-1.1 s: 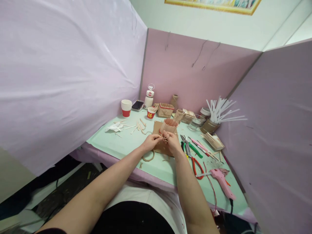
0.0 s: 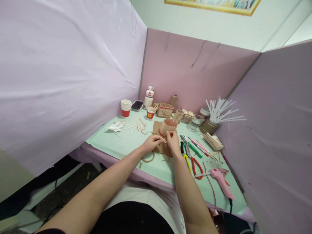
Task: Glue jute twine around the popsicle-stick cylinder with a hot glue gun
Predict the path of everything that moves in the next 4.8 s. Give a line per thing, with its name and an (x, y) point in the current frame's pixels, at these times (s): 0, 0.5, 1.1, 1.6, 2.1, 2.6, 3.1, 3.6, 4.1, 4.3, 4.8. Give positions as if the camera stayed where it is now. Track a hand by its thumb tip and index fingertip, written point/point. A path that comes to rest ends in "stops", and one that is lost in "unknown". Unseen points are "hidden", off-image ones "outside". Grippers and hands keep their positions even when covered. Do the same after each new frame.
left hand: (165, 140)/(165, 142) (158, 132)/(158, 136) (160, 135)/(160, 137) (160, 135)/(161, 136) (158, 135)/(160, 136) (158, 136)/(160, 136) (157, 134)/(159, 136) (157, 134)/(158, 134) stops
right hand: (168, 131)/(168, 133) (163, 132)/(168, 122) (162, 133)/(161, 136) (164, 131)/(162, 134) (161, 132)/(160, 135) (161, 133)/(161, 136) (160, 133)/(159, 135) stops

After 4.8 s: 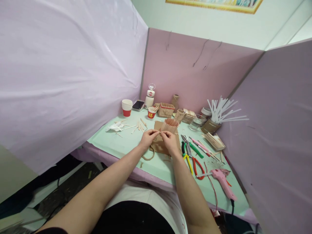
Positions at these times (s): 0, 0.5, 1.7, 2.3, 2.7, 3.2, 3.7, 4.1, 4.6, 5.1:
left hand: (160, 132)/(159, 133) (159, 132)/(157, 136) (162, 137)/(162, 139) (161, 134)/(160, 139) (160, 134)/(160, 138) (161, 137)/(159, 141) (162, 136)/(162, 141) (162, 137)/(162, 140) (161, 134)/(163, 137) (164, 141)/(165, 144)
right hand: (161, 132)/(159, 134) (159, 133)/(158, 135) (166, 129)/(165, 133) (160, 133)/(162, 135) (161, 133)/(161, 135) (162, 132)/(165, 136) (166, 129)/(165, 135) (165, 130)/(165, 133) (169, 128)/(164, 133) (168, 130)/(168, 134)

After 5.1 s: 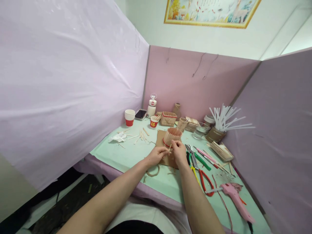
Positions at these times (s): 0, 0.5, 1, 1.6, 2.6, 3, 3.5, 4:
left hand: (168, 152)/(169, 156) (161, 142)/(162, 147) (161, 145)/(164, 146) (161, 145)/(163, 149) (162, 144)/(164, 145) (162, 146)/(165, 146) (163, 147)/(167, 147) (162, 146)/(164, 147)
right hand: (172, 140)/(172, 144) (165, 143)/(164, 144) (165, 145)/(161, 143) (165, 146)/(160, 141) (166, 143)/(162, 141) (166, 144)/(163, 143) stops

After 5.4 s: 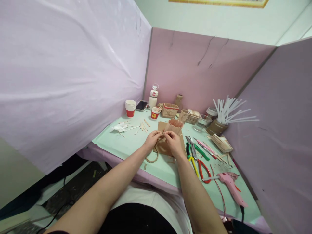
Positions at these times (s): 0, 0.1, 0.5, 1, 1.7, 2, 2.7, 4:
left hand: (162, 133)/(162, 136) (163, 134)/(162, 136) (164, 135)/(164, 136) (163, 137)/(164, 138) (167, 141)/(168, 143) (164, 137)/(166, 137) (165, 137)/(167, 139) (162, 135)/(164, 136)
right hand: (165, 133)/(164, 134) (164, 134)/(164, 135) (165, 134)/(164, 135) (165, 134)/(164, 136) (171, 132)/(170, 135) (167, 132)/(166, 133) (167, 132)/(168, 136) (167, 135)/(165, 132)

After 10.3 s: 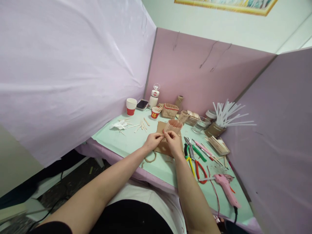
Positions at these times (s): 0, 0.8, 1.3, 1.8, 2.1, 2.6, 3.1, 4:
right hand: (165, 132)/(166, 135) (172, 129)/(166, 135) (172, 130)/(169, 135) (169, 132)/(168, 131) (164, 134)/(161, 134) (166, 132)/(166, 134) unknown

